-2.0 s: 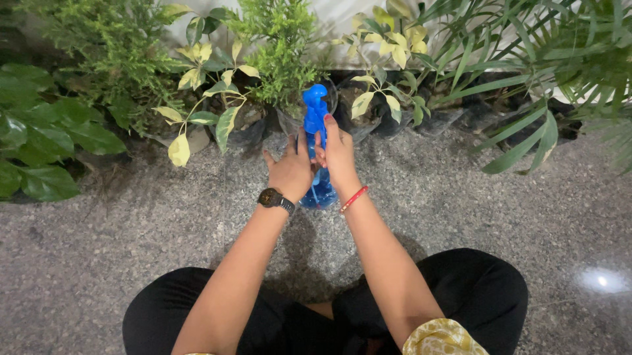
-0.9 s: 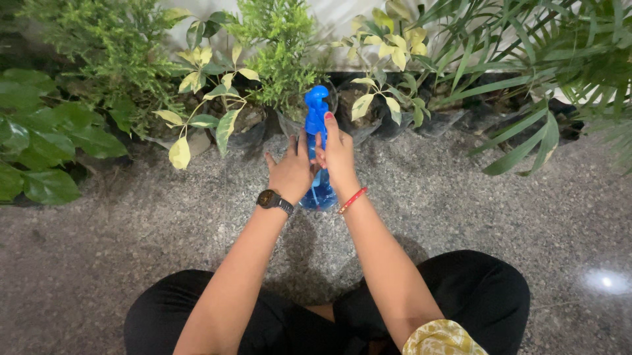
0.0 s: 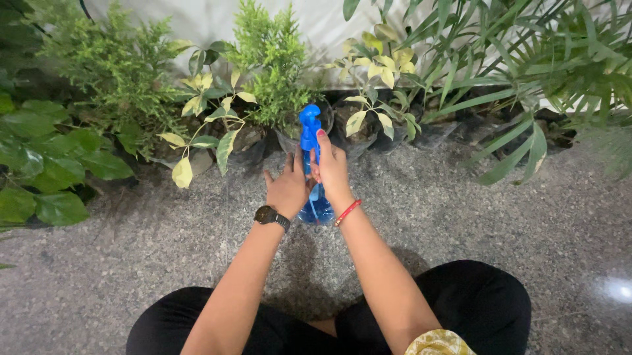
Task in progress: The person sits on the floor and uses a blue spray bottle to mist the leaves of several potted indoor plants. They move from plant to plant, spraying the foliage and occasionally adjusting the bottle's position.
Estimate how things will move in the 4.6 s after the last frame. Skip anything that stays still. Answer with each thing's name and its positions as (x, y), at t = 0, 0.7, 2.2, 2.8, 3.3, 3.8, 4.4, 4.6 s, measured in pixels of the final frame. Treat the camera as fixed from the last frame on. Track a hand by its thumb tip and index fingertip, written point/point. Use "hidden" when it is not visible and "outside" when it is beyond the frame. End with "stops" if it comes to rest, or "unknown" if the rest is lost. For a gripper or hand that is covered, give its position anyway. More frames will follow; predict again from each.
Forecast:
blue spray bottle: (313, 167) (313, 169) (312, 168) (335, 179) (375, 162) (373, 159) stops
left hand: (315, 179)/(295, 147) (316, 178)/(296, 146) (315, 180)/(296, 147) (333, 195)/(318, 157) (363, 190)/(364, 151) (358, 192)/(364, 154) (351, 183)/(360, 155) (351, 184)/(359, 155)
right hand: (323, 131)/(314, 159) (323, 132)/(314, 159) (321, 135)/(313, 160) (354, 149)/(341, 173) (402, 126)/(382, 149) (394, 130)/(379, 150) stops

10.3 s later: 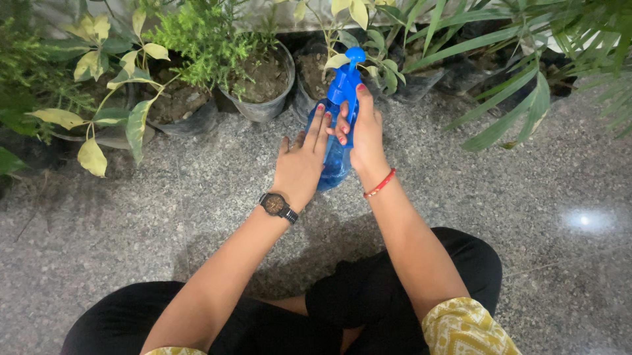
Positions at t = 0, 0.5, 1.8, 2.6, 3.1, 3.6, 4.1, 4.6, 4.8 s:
blue spray bottle: (337, 122) (336, 122) (338, 122) (364, 137) (403, 115) (392, 109) stops
left hand: (313, 155)/(323, 117) (314, 154)/(323, 116) (314, 154)/(324, 117) (343, 176)/(349, 131) (385, 124)/(389, 95) (387, 113)/(381, 104) (392, 112)/(389, 106) (387, 117)/(391, 96) (388, 115)/(391, 97)
right hand: (365, 85)/(346, 114) (362, 88)/(346, 114) (363, 87)/(348, 115) (381, 84)/(370, 119) (437, 65)/(413, 97) (424, 67)/(405, 97) (430, 67)/(411, 92) (427, 67)/(408, 91) (425, 69)/(406, 92)

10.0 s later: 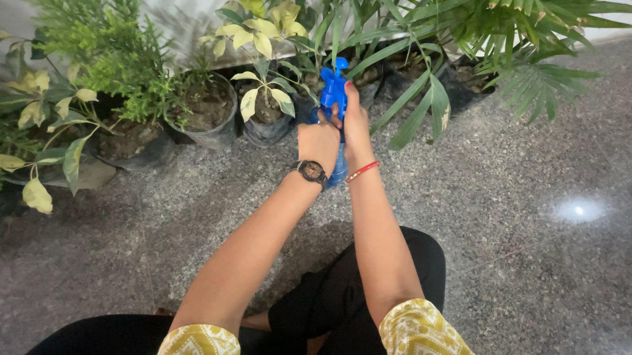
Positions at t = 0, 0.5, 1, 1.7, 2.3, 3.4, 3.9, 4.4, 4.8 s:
left hand: (325, 135)/(328, 126) (326, 135)/(328, 130) (324, 135)/(326, 128) (326, 133)/(327, 124) (327, 134)/(330, 121) (327, 131)/(325, 120) (325, 129)/(320, 114) (325, 129)/(319, 113) (325, 130)/(327, 119)

